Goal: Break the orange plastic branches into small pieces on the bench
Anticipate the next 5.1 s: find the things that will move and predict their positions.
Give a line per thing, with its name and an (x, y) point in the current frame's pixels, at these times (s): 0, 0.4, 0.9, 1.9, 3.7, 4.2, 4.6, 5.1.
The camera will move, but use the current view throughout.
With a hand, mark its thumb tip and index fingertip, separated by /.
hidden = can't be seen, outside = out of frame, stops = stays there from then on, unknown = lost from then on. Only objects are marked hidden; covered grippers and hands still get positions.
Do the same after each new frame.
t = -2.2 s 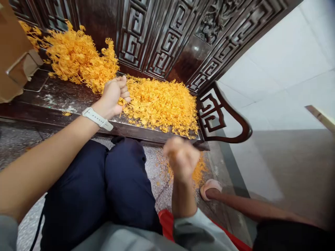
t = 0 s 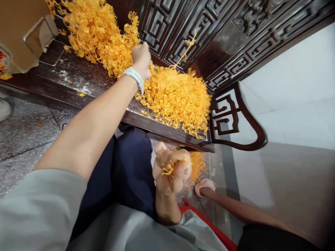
orange plastic branch: (170, 70) (163, 68) (180, 70) (148, 68) (178, 109) (184, 118) (174, 78) (176, 88)
left hand: (152, 40)/(149, 51) (147, 17)/(149, 43) (195, 77)/(175, 82) (165, 47)/(132, 60) (202, 100)/(194, 107) (201, 119)/(189, 120) (188, 77)/(175, 84) (184, 71)/(182, 78)
right hand: (181, 154)/(169, 164) (198, 82)/(206, 81) (182, 84)/(181, 89) (210, 137)/(207, 138) (252, 91)/(238, 85) (212, 103)/(196, 120) (247, 114)/(235, 130) (228, 80)/(220, 83)

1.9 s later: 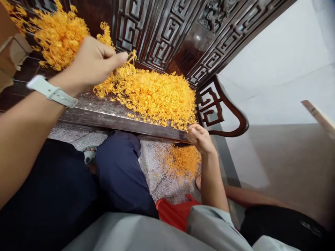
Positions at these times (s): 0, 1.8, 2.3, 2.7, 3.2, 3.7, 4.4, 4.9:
orange plastic branch: (116, 75) (152, 108) (160, 116) (136, 81) (145, 90) (143, 88) (133, 77) (163, 95)
left hand: (127, 55)/(99, 70) (171, 98)/(166, 105) (174, 114)/(163, 117) (148, 79)/(138, 87) (149, 74)/(147, 81) (150, 87)/(144, 87) (145, 65)/(143, 73) (169, 80)/(160, 83)
right hand: (192, 130)/(191, 132) (217, 83)/(208, 79) (180, 99)/(173, 116) (218, 104)/(213, 120) (196, 76)/(193, 79) (156, 115)/(156, 126) (158, 102)/(164, 96) (166, 100)/(169, 103)

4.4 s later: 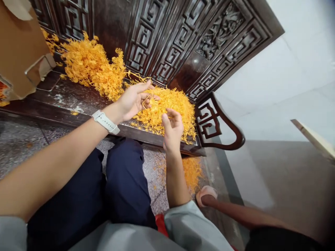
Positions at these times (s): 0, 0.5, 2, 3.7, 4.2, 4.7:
orange plastic branch: (142, 92) (166, 107) (150, 97) (158, 96) (175, 120) hidden
left hand: (154, 83)/(151, 89) (172, 96)/(165, 98) (147, 89)/(145, 93) (161, 89)/(159, 91) (175, 111)/(170, 110) (170, 116)/(166, 114)
right hand: (162, 113)/(167, 108) (169, 112)/(171, 114) (159, 135)/(162, 134) (182, 96)/(177, 100) (183, 129)/(175, 137) unknown

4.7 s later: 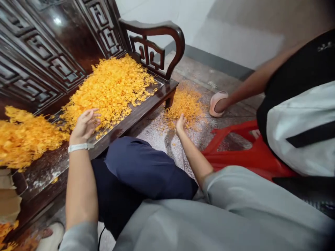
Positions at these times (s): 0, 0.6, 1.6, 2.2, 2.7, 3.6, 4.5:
tangled bunch of orange plastic branches: (26, 138) (26, 138) (26, 138) (35, 139) (30, 133) hidden (42, 131)
left hand: (94, 111)/(96, 110) (72, 125)/(70, 126) (62, 144)/(54, 137) (38, 145)/(25, 141) (54, 139)/(40, 139) unknown

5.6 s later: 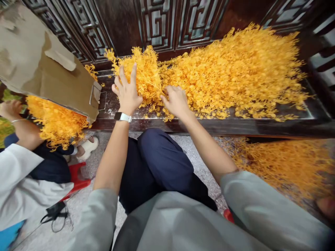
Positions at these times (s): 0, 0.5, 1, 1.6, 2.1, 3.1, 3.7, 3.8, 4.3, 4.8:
tangled bunch of orange plastic branches: (140, 75) (140, 78) (125, 78) (124, 83) (124, 83) (130, 79) (128, 80) stops
orange plastic branch: hidden (147, 113) (167, 115) (210, 109) (198, 110) (165, 146) (266, 150) (258, 142) (231, 131) (198, 127)
left hand: (150, 96)/(135, 73) (136, 87)/(123, 69) (118, 87)/(98, 88) (181, 104)/(178, 80) (139, 64)/(169, 58) (124, 63)/(127, 71) unknown
right hand: (159, 96)/(163, 94) (148, 107)/(153, 114) (194, 100)/(196, 109) (227, 86)/(210, 92) (213, 85)/(216, 98) (184, 130)/(192, 153) (318, 102)/(301, 136) (320, 96)/(290, 132) (274, 69)/(265, 101) (265, 61)/(265, 58)

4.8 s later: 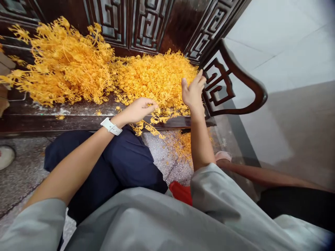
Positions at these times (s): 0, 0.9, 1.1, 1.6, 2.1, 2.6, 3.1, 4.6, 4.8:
orange plastic branch: (149, 122) (152, 116) (149, 126) (157, 113) (148, 106) (143, 104) (141, 109) (129, 106) (122, 75)
left hand: (157, 107)/(155, 113) (150, 118)/(147, 119) (149, 116)/(144, 121) (147, 102)/(144, 109) (139, 101)/(140, 105) (130, 97)/(133, 101) (138, 101)/(137, 106) (129, 94)/(125, 103) (123, 82)/(121, 93)
right hand: (185, 77)/(186, 76) (173, 82)/(179, 95) (199, 72)/(203, 87) (181, 64)/(175, 65) (158, 100)/(158, 90) (196, 78)/(199, 71) (152, 83)/(152, 86) (206, 74)/(210, 90) (182, 81)/(190, 81)

